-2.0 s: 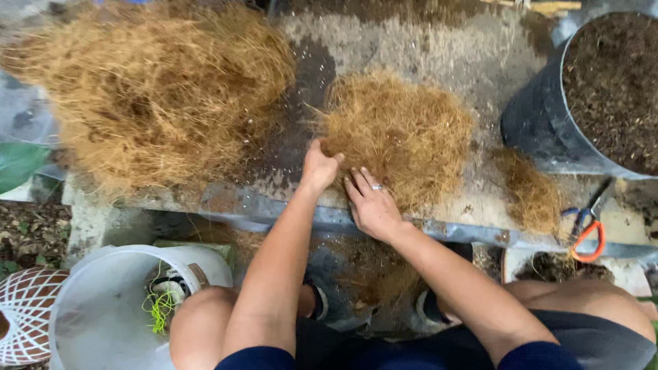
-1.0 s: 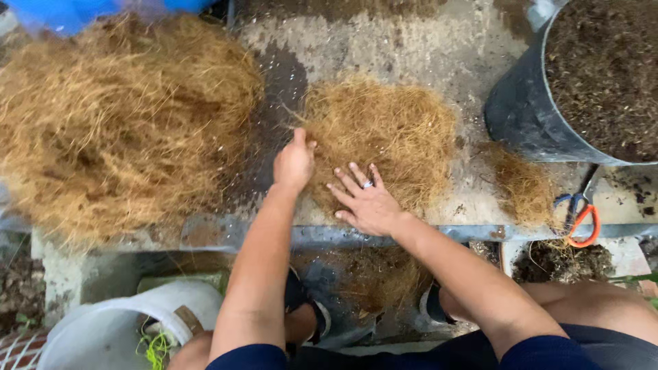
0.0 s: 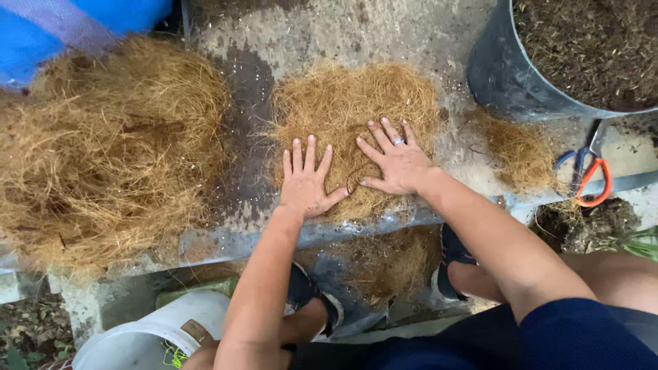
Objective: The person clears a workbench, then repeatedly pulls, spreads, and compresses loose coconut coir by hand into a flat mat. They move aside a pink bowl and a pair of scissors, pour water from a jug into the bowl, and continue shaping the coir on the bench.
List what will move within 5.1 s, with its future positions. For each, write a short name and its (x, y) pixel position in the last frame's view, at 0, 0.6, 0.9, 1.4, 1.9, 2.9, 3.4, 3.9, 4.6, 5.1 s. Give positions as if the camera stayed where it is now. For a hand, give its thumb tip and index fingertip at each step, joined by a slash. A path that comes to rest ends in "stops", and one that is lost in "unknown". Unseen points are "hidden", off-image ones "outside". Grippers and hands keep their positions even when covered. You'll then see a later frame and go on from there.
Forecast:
small clump of golden coconut coir: (519, 151) (519, 151) (513, 152) (478, 151) (433, 137) (421, 132) (616, 113) outside (415, 12) (352, 41)
small dark brown tuft of coir: hidden hidden hidden hidden hidden hidden (308, 102) (466, 139) (522, 118) (522, 118)
left hand: (347, 188)/(328, 142) (359, 153)/(329, 120) (408, 153)/(390, 129) (446, 135)/(440, 126) (389, 136)/(390, 121) (328, 94)/(335, 100) (273, 95)/(286, 101) (454, 128)/(447, 131) (402, 66)/(378, 44) (350, 51)/(343, 50)
right hand: (362, 182)/(360, 138) (533, 159)/(549, 151) (508, 150)/(512, 143) (478, 116)/(463, 107) (457, 97)/(452, 94) (462, 113)/(458, 93) (602, 79)/(602, 61) outside outside (362, 24)/(357, 25)

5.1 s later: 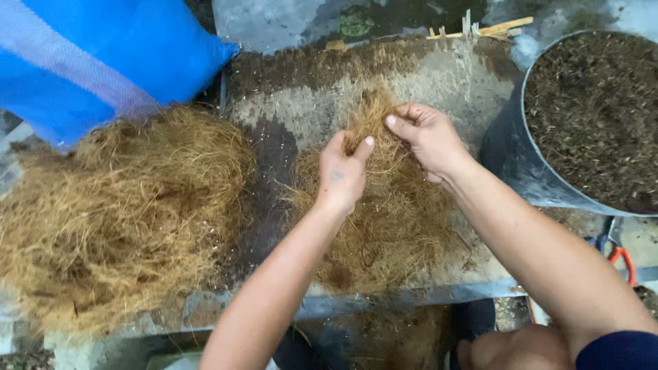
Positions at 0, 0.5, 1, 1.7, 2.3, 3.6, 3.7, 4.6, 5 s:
small clump of golden coconut coir: (378, 134) (389, 155) (378, 150) hidden hidden hidden hidden hidden hidden
small dark brown tuft of coir: (560, 219) (560, 219) (560, 219) (560, 219) (560, 219) (560, 219) (560, 219) (560, 219) (550, 252)
left hand: (375, 139)/(367, 135) (368, 132)/(363, 131) (359, 135)/(344, 132) (389, 188)/(368, 159) (400, 198)/(382, 167) (372, 198)/(350, 152) (372, 197)/(352, 155) (376, 242)/(361, 178) (421, 229)/(408, 187)
right hand: (386, 116)/(382, 115) (381, 129)/(375, 124) (393, 144)/(396, 140) (395, 135)/(411, 117) (392, 150)/(404, 133) (385, 202)/(387, 159) (396, 196)/(397, 154) (538, 254)/(543, 243) (542, 243)/(541, 235)

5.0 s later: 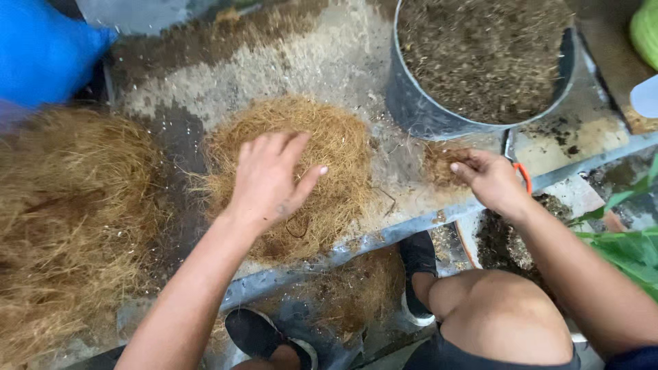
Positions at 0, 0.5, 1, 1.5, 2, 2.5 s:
small dark brown tuft of coir: (444, 164) (379, 141) (349, 187) (316, 155) (298, 174) (320, 190)
left hand: (327, 168)/(309, 132) (391, 150)/(380, 137) (324, 199)/(307, 175) (272, 197)/(271, 175) (284, 173)/(293, 178) (309, 204)/(300, 210)
right hand: (449, 165)/(449, 159) (394, 173)/(392, 158) (372, 207)/(369, 196) (336, 164)/(341, 154) (305, 188)/(294, 163) (303, 165)/(307, 167)

